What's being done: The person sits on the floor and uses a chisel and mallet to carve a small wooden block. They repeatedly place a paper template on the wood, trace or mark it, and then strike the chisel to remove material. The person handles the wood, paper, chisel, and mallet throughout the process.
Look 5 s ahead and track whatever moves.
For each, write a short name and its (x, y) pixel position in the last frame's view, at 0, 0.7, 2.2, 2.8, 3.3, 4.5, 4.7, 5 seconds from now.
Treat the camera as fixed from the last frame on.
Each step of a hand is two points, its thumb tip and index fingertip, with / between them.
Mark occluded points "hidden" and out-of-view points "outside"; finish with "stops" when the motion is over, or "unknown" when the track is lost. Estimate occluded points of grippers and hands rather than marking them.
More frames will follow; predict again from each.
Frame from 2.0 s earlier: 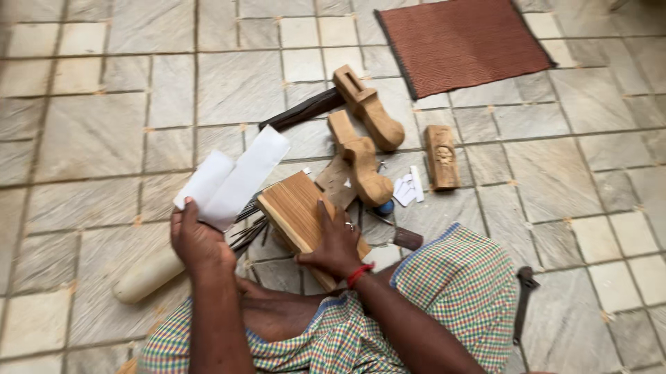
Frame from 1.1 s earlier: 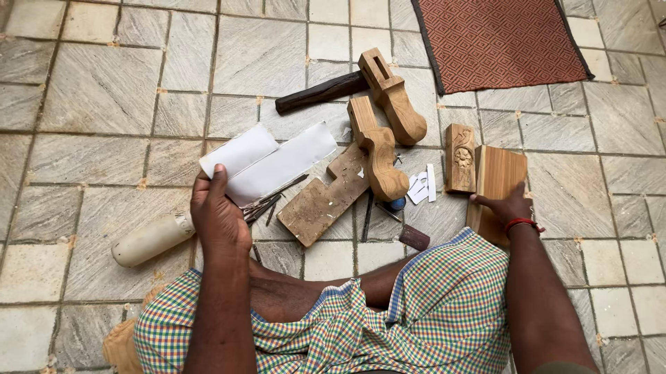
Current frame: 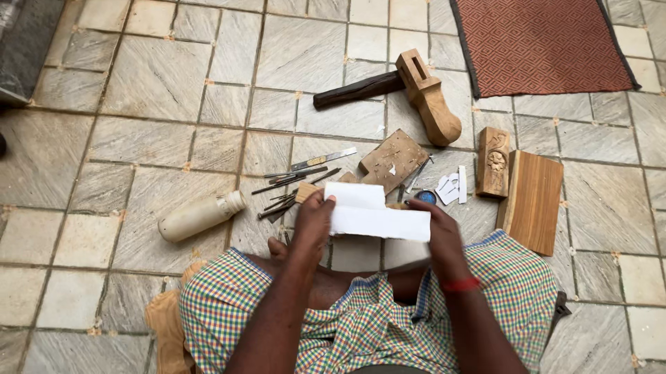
white paper template: (369, 214) (434, 199) (404, 177) (385, 184) (392, 180) (391, 219) (391, 218) (388, 213)
curved wooden furniture leg: (331, 187) (364, 219) (367, 211) (375, 211) (366, 204) stops
left hand: (334, 197)/(339, 192) (337, 230)/(344, 201) (330, 223)/(331, 194) (329, 223)/(329, 190) (352, 217)/(351, 185) (353, 235)/(354, 202) (352, 237)/(353, 201) (350, 240)/(351, 203)
right hand: (418, 210)/(408, 198) (480, 226)/(476, 215) (449, 184)/(447, 174) (418, 190)/(423, 174) (431, 192)/(427, 182) (425, 229)/(428, 227) (422, 226)/(425, 224) (421, 223)/(425, 219)

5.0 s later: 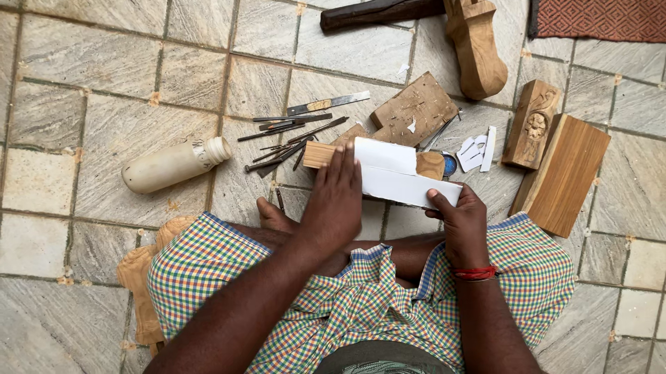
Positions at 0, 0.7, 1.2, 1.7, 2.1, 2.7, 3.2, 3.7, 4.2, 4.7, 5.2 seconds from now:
white paper template: (395, 175) (397, 162) (432, 196) (403, 192) (401, 194) (389, 217) (396, 213) (291, 136) (351, 187) (355, 168) (360, 176)
curved wooden furniture leg: (370, 160) (370, 160) (370, 160) (370, 160) (370, 160) (370, 160) (370, 160) (376, 162) (498, 131) (509, 136) (498, 151)
flat steel knife with taped grip: (328, 103) (328, 103) (328, 103) (328, 103) (328, 103) (328, 103) (328, 103) (328, 103) (328, 103) (328, 103) (310, 100)
left hand: (347, 202)/(353, 159) (391, 243)/(390, 201) (391, 207)/(388, 191) (380, 189)/(377, 174) (382, 188)/(381, 176) (380, 192)/(382, 183) (383, 189)/(379, 168) (285, 152)/(270, 111) (340, 181)/(338, 153) (338, 172)/(315, 142) (345, 170)/(328, 143)
right hand: (432, 190)/(436, 185) (439, 177)/(445, 170) (480, 187)/(483, 167) (420, 188)/(416, 173) (420, 192)/(410, 177) (416, 196)/(408, 190) (421, 196)/(413, 187) (380, 191)/(397, 136) (479, 143)/(517, 146) (496, 159)/(542, 156) (349, 104)/(345, 99)

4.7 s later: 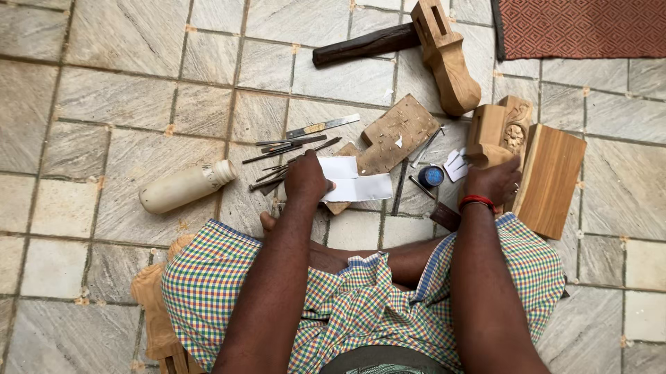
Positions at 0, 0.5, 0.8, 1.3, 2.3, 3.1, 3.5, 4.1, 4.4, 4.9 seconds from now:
white paper template: (350, 182) (354, 189) (357, 191) (371, 189) (360, 169) (369, 177) (369, 179) (371, 179) (359, 176) (362, 176)
curved wooden furniture leg: (487, 143) (477, 159) stops
worn notched wooden board: (383, 145) (379, 139) (378, 131) (363, 132) stops
flat steel knife with taped grip: (322, 127) (305, 124) (311, 125) (429, 115) (566, 130) (423, 157) (413, 157) (473, 137) (370, 145) (402, 143)
thin metal straightedge strip: (400, 187) (400, 187) (400, 187) (400, 187) (400, 187) (400, 187) (404, 201) (377, 179) (361, 166) (368, 176)
left hand: (334, 186)/(312, 161) (340, 184)/(323, 162) (342, 189)/(324, 169) (351, 189)/(329, 176) (344, 174)/(318, 153) (345, 180)/(342, 160) (344, 185)/(345, 174) (339, 175)/(346, 165) (349, 184)/(348, 164) (363, 200)/(357, 163)
right hand: (478, 165)/(519, 159) (339, 127)/(336, 122) (335, 122)/(336, 124) (428, 130)/(418, 130) (518, 152)/(558, 143) (418, 183)/(426, 183) (401, 188)/(415, 182) (436, 176)/(443, 171) (366, 181)/(377, 178) (392, 154)/(385, 168)

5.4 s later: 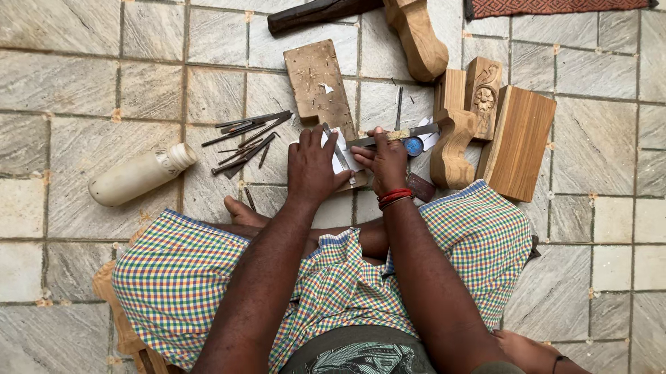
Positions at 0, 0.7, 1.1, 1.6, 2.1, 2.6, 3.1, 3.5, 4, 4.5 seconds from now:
flat steel knife with taped grip: (393, 135) (385, 128) (375, 111) (371, 109) (370, 109) (367, 104) (367, 100) (371, 109) (379, 125) (385, 133)
right hand: (380, 128)/(370, 134) (360, 131)/(360, 135) (350, 118)/(350, 119) (348, 117)/(351, 119) (347, 118)/(350, 120) (346, 118)/(348, 119) (346, 116)/(349, 117) (349, 123)/(353, 123) (355, 139)/(358, 140) (361, 147)/(366, 148)

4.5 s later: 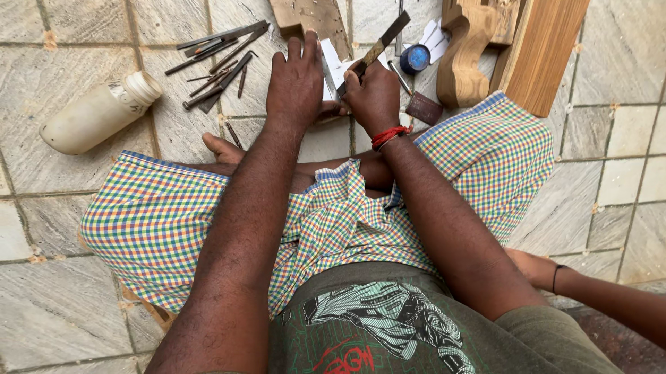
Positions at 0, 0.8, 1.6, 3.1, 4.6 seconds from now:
white paper template: (332, 71) (326, 61) (302, 79) (256, 49) (195, 72)
curved wooden furniture leg: (465, 44) (465, 44) (465, 44) (465, 44) (281, 84)
flat steel knife with taped grip: (375, 52) (432, 18) (387, 10) stops
thin metal straightedge strip: (329, 75) (328, 65) (341, 84) stops
white paper offcut strip: hidden (369, 81) (355, 93) (434, 5) (434, 5)
left hand: (330, 107)/(309, 44) (334, 106)/(308, 39) (292, 83)/(274, 75) (234, 47)/(226, 10) (141, 36)/(154, 31)
right hand: (347, 73)/(353, 74) (392, 34)/(390, 42) (362, 99)/(366, 66) (383, 52)/(369, 15) (282, 115)/(316, 69)

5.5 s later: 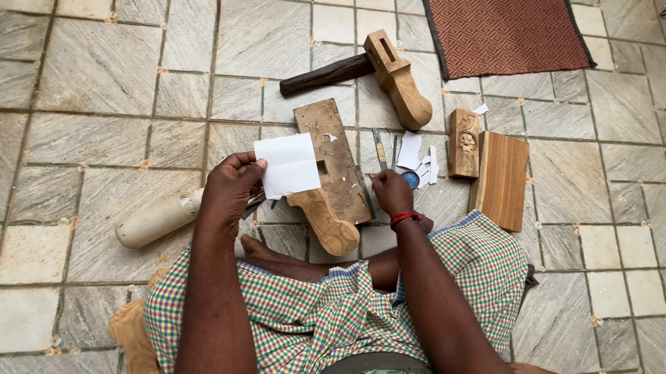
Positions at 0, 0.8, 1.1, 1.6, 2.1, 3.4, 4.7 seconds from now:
white paper template: (287, 165) (429, 163) (407, 176) (384, 184) (378, 183) (351, 194) (347, 190)
curved wooden furniture leg: (317, 210) (318, 209) (351, 185) (352, 182) (341, 186) (348, 194) (348, 194)
left hand: (264, 162)/(262, 156) (309, 219)/(317, 191) (348, 206)/(332, 182) (334, 180)/(335, 173) (321, 191)/(321, 185) (354, 235)/(345, 199) (351, 210)/(344, 202)
right hand: (369, 178)/(374, 182) (445, 176)/(440, 165) (423, 177)/(424, 159) (400, 181)/(400, 169) (398, 180)/(394, 166) (363, 204)/(366, 200) (357, 202)/(353, 183)

